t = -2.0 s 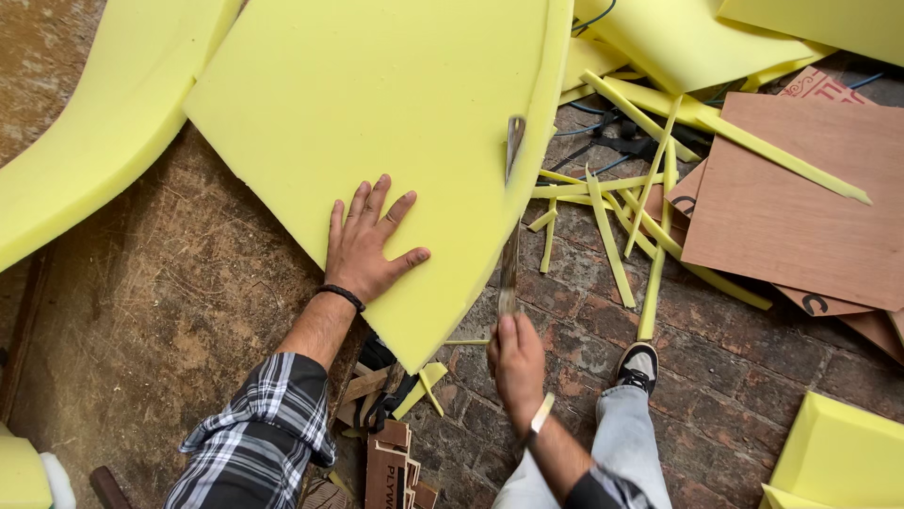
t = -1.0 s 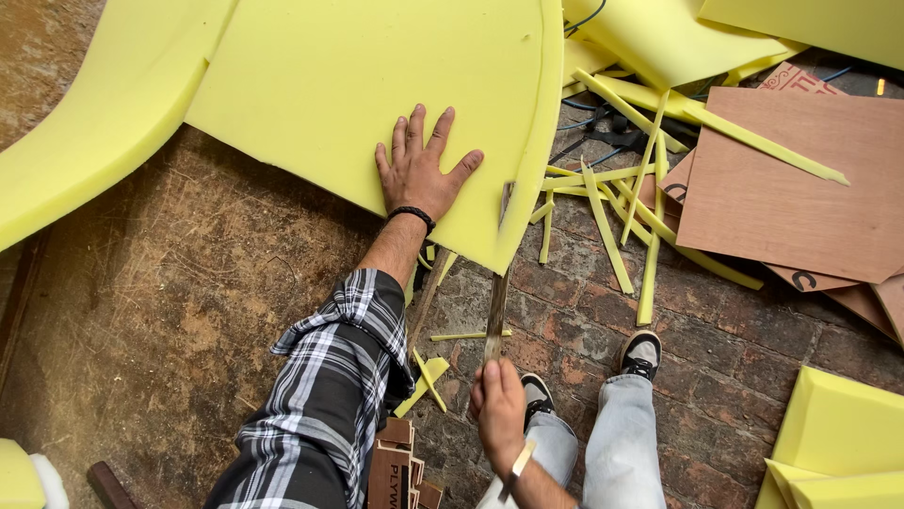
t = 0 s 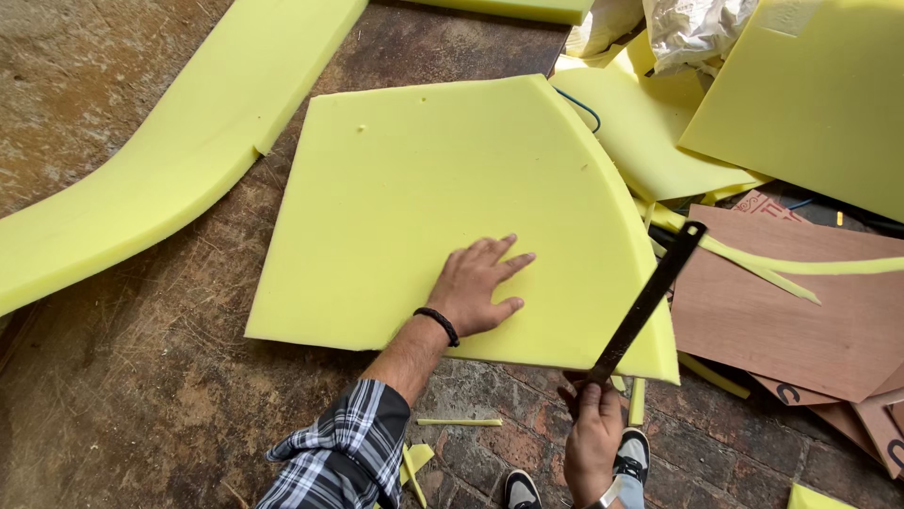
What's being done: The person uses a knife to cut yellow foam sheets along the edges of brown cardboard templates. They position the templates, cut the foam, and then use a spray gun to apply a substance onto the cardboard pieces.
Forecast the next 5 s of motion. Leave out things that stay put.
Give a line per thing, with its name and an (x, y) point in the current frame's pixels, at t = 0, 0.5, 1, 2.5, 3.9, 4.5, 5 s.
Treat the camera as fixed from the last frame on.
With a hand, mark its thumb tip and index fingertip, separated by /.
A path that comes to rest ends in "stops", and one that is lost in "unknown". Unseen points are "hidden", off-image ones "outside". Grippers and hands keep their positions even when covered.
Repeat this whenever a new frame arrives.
yellow foam panel with one curved edge: (452, 226) (400, 250) (394, 219) (403, 217) (403, 239) (401, 238) (407, 229)
long flat steel blade: (647, 301) (623, 110) (578, 104) (536, 236) (493, 327) (455, 446) (612, 356)
left hand: (520, 307)/(522, 251) (485, 241)/(451, 193) (467, 215)/(428, 173) (474, 218)/(437, 172) (449, 292)/(445, 249) (452, 295)/(445, 252) (476, 264)/(450, 228)
right hand: (593, 385)/(581, 370) (624, 201)/(610, 211) (591, 164)/(573, 174) (537, 294)/(524, 307) (493, 434)/(478, 449) outside (582, 441)/(562, 448)

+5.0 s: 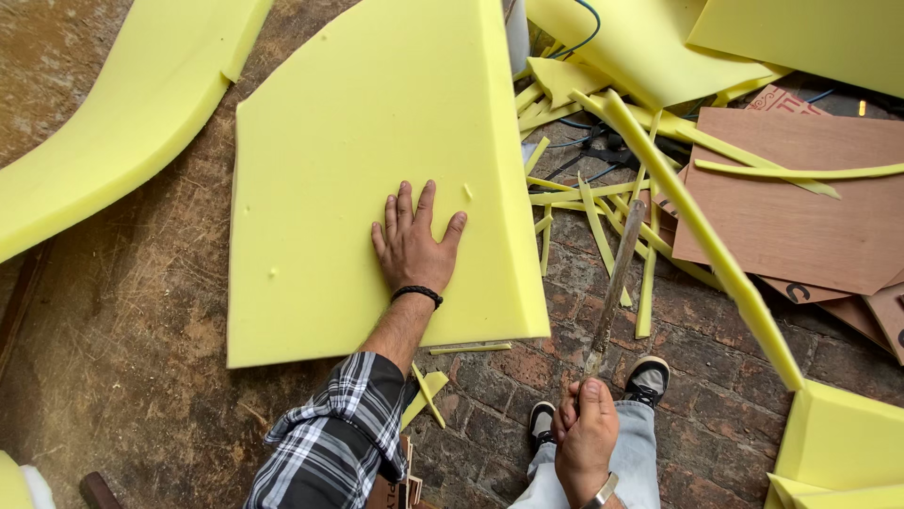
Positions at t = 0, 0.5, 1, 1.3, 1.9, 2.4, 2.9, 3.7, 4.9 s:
yellow foam panel with one curved edge: (381, 191) (354, 175) (363, 170) (361, 167) (349, 180) (366, 224) (358, 232) (362, 243) (310, 285)
long flat steel blade: (614, 290) (582, 192) (536, 143) (526, 106) (478, 280) (462, 368) (449, 403) (424, 479) (426, 381)
thin yellow foam strip: (706, 238) (658, 383) stops
left hand: (460, 216)/(427, 182) (498, 149)/(467, 87) (494, 146)/(458, 88) (488, 143)/(454, 90) (451, 117)/(444, 87) (412, 291)/(394, 246) (410, 289)/(390, 249) (385, 284)/(395, 255) (408, 454)/(404, 430)
right hand: (593, 378)/(574, 388) (587, 281)/(570, 295) (527, 230)/(512, 248) (525, 211)/(515, 228) (474, 358)/(463, 377) (458, 440)/(445, 458) (444, 493)/outside outside (488, 456)/(485, 474)

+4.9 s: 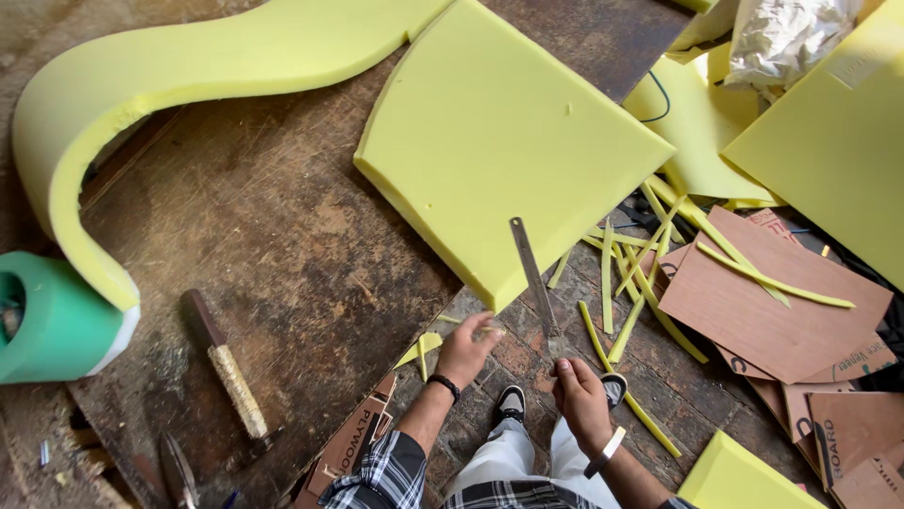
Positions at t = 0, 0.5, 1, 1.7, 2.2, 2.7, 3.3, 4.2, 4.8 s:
yellow foam panel with one curved edge: (501, 148) (501, 148) (509, 171) (651, 272) (743, 477) outside outside hidden hidden
long flat steel blade: (537, 287) (325, 330) (238, 359) hidden hidden hidden hidden (394, 461) (394, 461)
left hand: (502, 333)/(495, 316) (350, 374)/(358, 369) (300, 397)/(272, 397) (504, 288)/(516, 291) (648, 382)/(633, 379) (787, 498)/(752, 481) (711, 430)/(697, 426) (571, 323)/(572, 322) (578, 221)/(570, 218)
right hand: (565, 364)/(554, 377) (496, 342)/(512, 333) (520, 276)/(517, 283) (691, 444)/(671, 433) outside outside outside (731, 347)/(722, 341) (674, 152)/(666, 154)

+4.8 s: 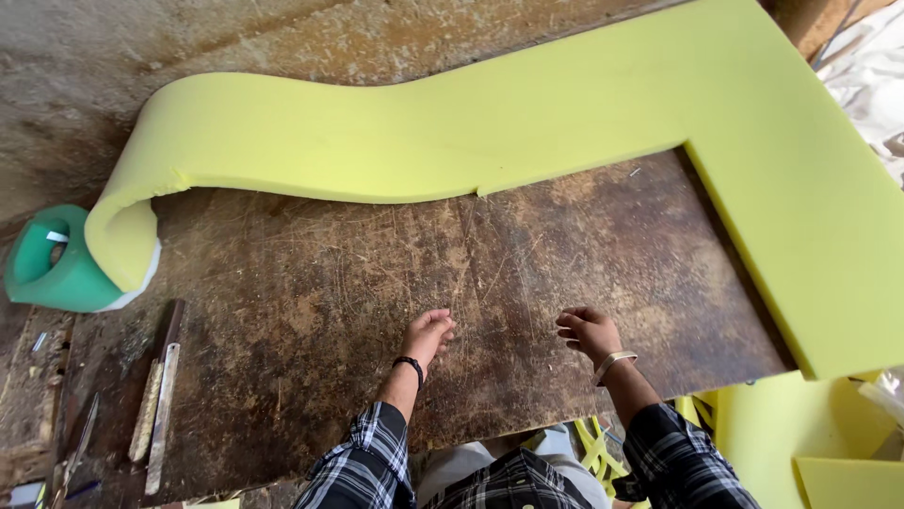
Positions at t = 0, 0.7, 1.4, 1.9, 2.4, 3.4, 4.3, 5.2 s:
long L-shaped yellow foam sheet: (480, 127) (480, 127) (494, 137) (573, 254) (539, 242) (521, 306) (518, 328) (618, 351)
left hand: (447, 323)/(448, 316) (343, 236)/(326, 207) (328, 199)/(336, 174) (446, 232)/(468, 233) (407, 224)/(427, 210) (411, 285)/(410, 259) (412, 409)/(398, 355) (526, 435)/(555, 404)
right hand: (566, 319)/(564, 316) (543, 166)/(546, 177) (608, 133)/(644, 122) (641, 108)/(680, 76) (562, 171)/(578, 131) (564, 348)/(591, 302) (538, 384)/(581, 344) outside

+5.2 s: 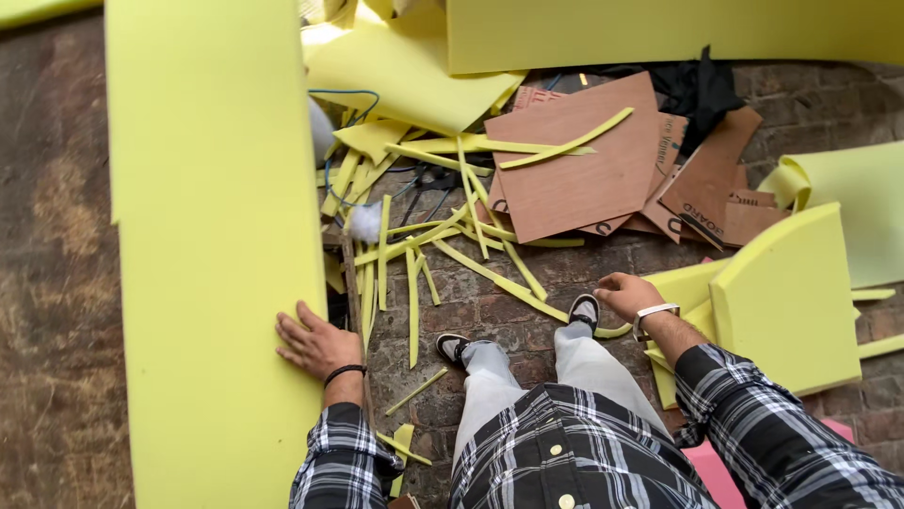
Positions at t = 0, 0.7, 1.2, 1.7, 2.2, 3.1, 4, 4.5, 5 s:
long L-shaped yellow foam sheet: (212, 240) (473, 118) stops
long narrow plywood plank: hidden hidden hidden hidden (646, 169) (646, 169) (637, 132) (622, 116) (613, 120)
wide plywood template with curved edge: (576, 156) (576, 156) (576, 156) (568, 89) (615, 61) (625, 46) (624, 42) (625, 35) (620, 23)
plywood template printed Face Veneer: (670, 148) (670, 148) (670, 148) (634, 65) (633, 86) (637, 78) (651, 64) (652, 60) (653, 49)
curved plywood piece printed BOARD: (710, 173) (710, 173) (710, 173) (710, 173) (710, 173) (702, 48) (698, 73) stops
pointed plywood piece with black letter: hidden (659, 95) (659, 95) (659, 95) (659, 95) (682, 67) (663, 101) (670, 103) (657, 102)
thin yellow foam strip: (571, 144) (571, 144) (571, 144) (558, 81) (592, 51) (594, 29) (588, 23) (586, 18) outside
pointed yellow foam strip: (534, 147) (534, 147) (534, 147) (530, 90) (575, 55) (579, 33) (579, 26) (579, 21) (577, 6)
left hand: (335, 328)/(301, 298) (500, 268)/(488, 250) (520, 212)/(515, 220) (516, 194)/(516, 197) (543, 111)/(547, 108) (577, 126)/(586, 115) (584, 94)/(587, 84) (589, 87)/(593, 79) (597, 72)/(599, 65)
right hand: (594, 293)/(601, 283) (596, 266)/(593, 268) (591, 200)/(592, 204) (587, 174)/(581, 178) (594, 159)/(591, 160) (643, 91)/(634, 85) (622, 131)/(616, 130) (594, 132)/(605, 117) (603, 109)/(600, 110)

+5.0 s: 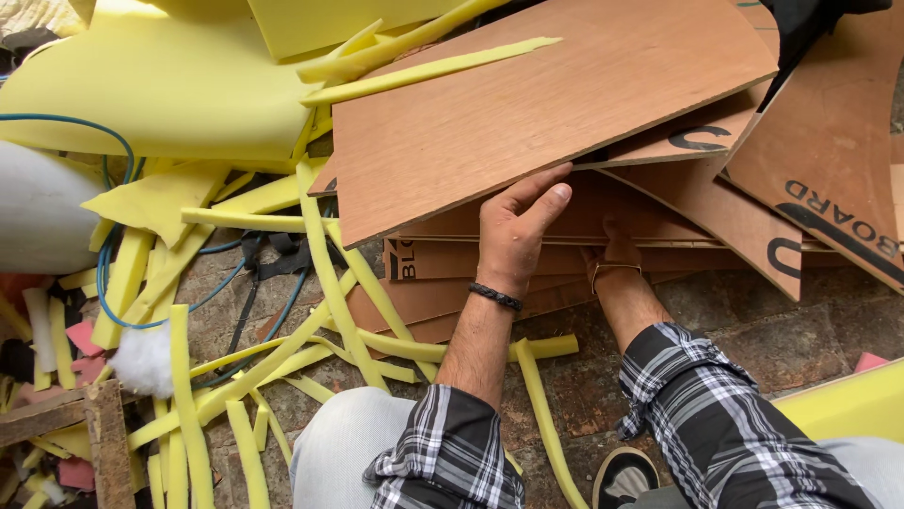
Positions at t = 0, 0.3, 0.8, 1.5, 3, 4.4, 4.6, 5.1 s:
long narrow plywood plank: (636, 230) (636, 277) outside hidden outside outside outside outside
long narrow plywood plank: hidden (320, 349) outside hidden outside outside outside outside
wide plywood template with curved edge: (544, 99) (520, 115) (548, 226) (548, 226) hidden hidden hidden hidden
plywood template printed Face Veneer: (695, 137) (668, 166) outside hidden hidden hidden hidden hidden
curved plywood piece printed BOARD: (833, 141) (842, 131) outside hidden hidden hidden hidden hidden
pointed plywood piece with black letter: (727, 219) (750, 226) outside hidden hidden hidden hidden hidden
thin yellow foam strip: (410, 40) (383, 42) (392, 277) hidden hidden hidden hidden hidden
pointed yellow foam strip: (431, 69) (414, 76) (392, 396) hidden hidden hidden hidden hidden
left hand: (561, 189)/(565, 169) (554, 215)/(545, 198) outside unknown
right hand: (613, 214)/(609, 210) (576, 297)/(577, 303) outside unknown

